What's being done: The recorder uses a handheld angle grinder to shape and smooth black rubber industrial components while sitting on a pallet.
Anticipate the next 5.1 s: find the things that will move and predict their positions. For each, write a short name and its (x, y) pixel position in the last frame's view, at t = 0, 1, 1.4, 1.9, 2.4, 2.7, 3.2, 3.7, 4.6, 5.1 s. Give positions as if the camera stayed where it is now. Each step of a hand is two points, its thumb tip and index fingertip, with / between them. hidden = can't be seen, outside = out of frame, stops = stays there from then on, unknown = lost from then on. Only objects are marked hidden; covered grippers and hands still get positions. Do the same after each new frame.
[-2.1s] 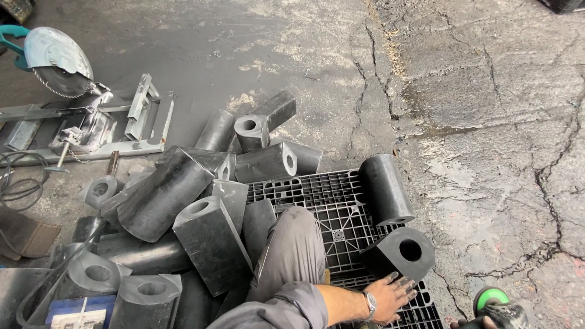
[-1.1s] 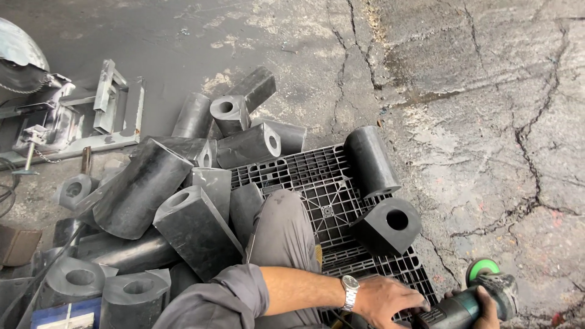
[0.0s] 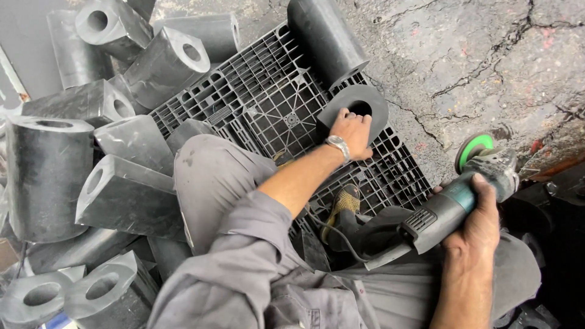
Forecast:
teal angle grinder with green disc: (464, 193) (470, 211) (469, 215) (470, 207) (447, 198) (444, 190) (437, 188) (438, 189) (448, 201) (440, 181)
black rubber D-shaped block with bore: (353, 114) (299, 100) (288, 61) (290, 56) (288, 48) (286, 45) (285, 45) (284, 43) (279, 53) (279, 53)
left hand: (368, 150)/(362, 120) (305, 60)/(291, 59) (279, 21)/(264, 16) (300, 59)/(267, 68) (305, 56)/(271, 65) (321, 89)/(286, 59) (317, 88)/(287, 52) (317, 87)/(287, 52) (366, 83)/(361, 66) (302, 95)/(290, 85)
right hand: (476, 178)/(463, 177) (475, 203)/(455, 205) (469, 205)/(452, 204) (470, 204)/(461, 201) (455, 186)/(438, 191) (447, 181)/(431, 188) (443, 177)/(430, 181) (442, 180)/(428, 185) (463, 191)/(443, 179) (444, 167)/(432, 164)

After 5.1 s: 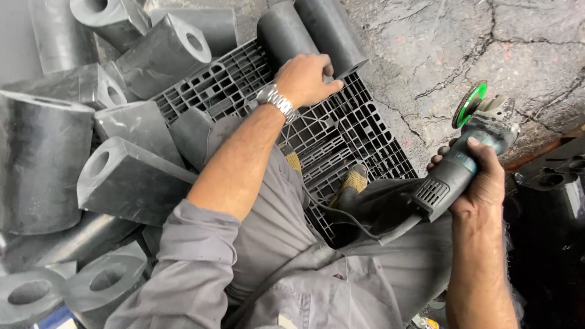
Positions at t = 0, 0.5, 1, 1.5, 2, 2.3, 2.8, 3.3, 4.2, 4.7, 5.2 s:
teal angle grinder with green disc: (466, 157) (455, 152) (442, 159) (449, 174) (464, 177) (468, 182) (458, 166) (450, 168) (428, 185) (405, 159) (386, 173)
black rubber D-shaped block with bore: (133, 183) (133, 183) (149, 189) (171, 124) (340, 70) (379, 98) (373, 138) (374, 126) stops
left hand: (342, 82)/(328, 73) (223, 84)/(205, 70) (158, 184)/(114, 173) (197, 138)/(136, 113) (350, 108)/(348, 62) (385, 125)/(387, 87) (369, 156)/(385, 141) (413, 184)/(403, 173) (394, 232)/(389, 200) (386, 166)/(368, 175) (370, 179)/(351, 190)
right hand: (472, 144)/(456, 144) (458, 143)/(447, 144) (446, 153)/(433, 158) (456, 161)/(447, 161) (473, 163)/(460, 164) (476, 164)/(465, 165) (461, 155)/(449, 157) (452, 154)/(443, 155) (430, 171)/(424, 172) (387, 163)/(398, 159) (369, 176)/(382, 175)

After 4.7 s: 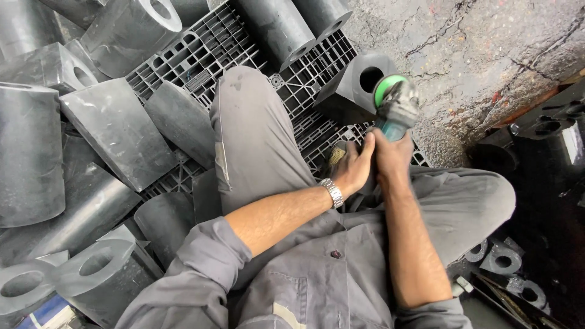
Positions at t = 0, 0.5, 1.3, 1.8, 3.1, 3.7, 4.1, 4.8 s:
teal angle grinder with green disc: (393, 123) (373, 140) (374, 131) (373, 128) (374, 131) (404, 151) (386, 139) (390, 136)
left hand: (372, 133)/(355, 143) (356, 148)/(338, 161) (360, 143)/(341, 159) (357, 141)/(339, 157) (360, 147)/(343, 162) (390, 163)/(372, 177) (376, 154)/(364, 174) (376, 153)/(364, 168)
right hand: (373, 130)/(386, 124) (355, 145)/(369, 142) (355, 141)/(369, 140) (353, 137)/(369, 136) (352, 140)/(369, 140) (403, 149)/(401, 154) (385, 141)/(383, 146) (387, 135)/(383, 142)

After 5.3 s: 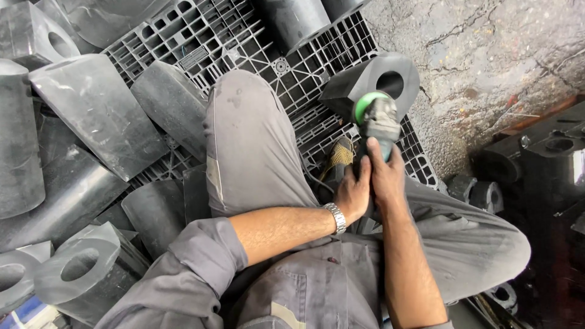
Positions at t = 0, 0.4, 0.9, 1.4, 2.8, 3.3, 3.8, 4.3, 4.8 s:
teal angle grinder with green disc: (378, 135) (376, 135) (374, 129) (376, 123) (389, 122) (386, 110) (403, 108) (406, 111) (410, 118)
left hand: (366, 162)/(354, 169) (364, 159)/(354, 168) (364, 154)/(357, 166) (366, 150)/(356, 163) (375, 141)/(358, 150) (378, 132)/(363, 145) (393, 128)/(377, 141) (392, 131)/(377, 145) (400, 137)/(381, 151)
right hand: (373, 141)/(375, 141) (371, 139)/(373, 139) (371, 134)/(374, 137) (370, 129)/(373, 130) (384, 120)/(384, 123) (384, 110)/(384, 116) (402, 108)/(399, 115) (405, 109)/(400, 113) (417, 115)/(406, 121)

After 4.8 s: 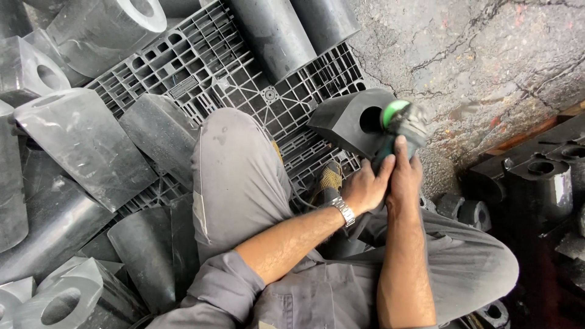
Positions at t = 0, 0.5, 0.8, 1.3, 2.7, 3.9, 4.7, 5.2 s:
teal angle grinder with green disc: (398, 139) (398, 151) (393, 145) (395, 140) (364, 142) (396, 153) (362, 142) (369, 141)
left hand: (389, 157)/(371, 169) (390, 168)/(369, 177) (381, 168)/(363, 179) (384, 164)/(365, 174) (356, 172)/(349, 181) (386, 172)/(370, 180) (358, 175)/(351, 178) (364, 175)/(352, 177)
right hand: (404, 137)/(394, 140) (405, 151)/(392, 156) (396, 149)/(383, 152) (398, 145)/(386, 149) (358, 151)/(362, 152) (400, 153)/(389, 157) (359, 152)/(370, 150) (365, 151)/(370, 150)

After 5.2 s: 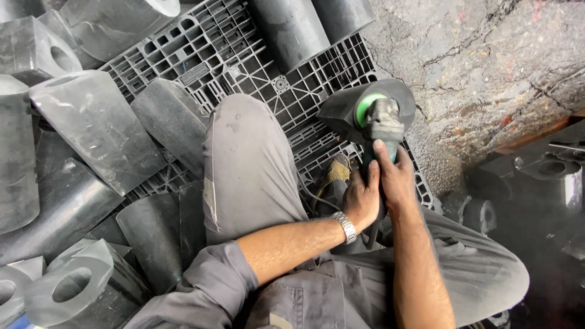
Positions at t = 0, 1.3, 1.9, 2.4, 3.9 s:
teal angle grinder with green disc: (380, 137) (386, 124) (407, 136) (390, 166) (363, 162)
left hand: (374, 170)/(361, 172) (387, 150)/(370, 157) (396, 161)/(373, 168) (377, 187)/(355, 192) (354, 180)/(334, 186)
right hand: (377, 146)/(381, 146) (392, 130)/(388, 132) (412, 143)/(395, 146) (392, 167)/(380, 166) (369, 160)/(356, 159)

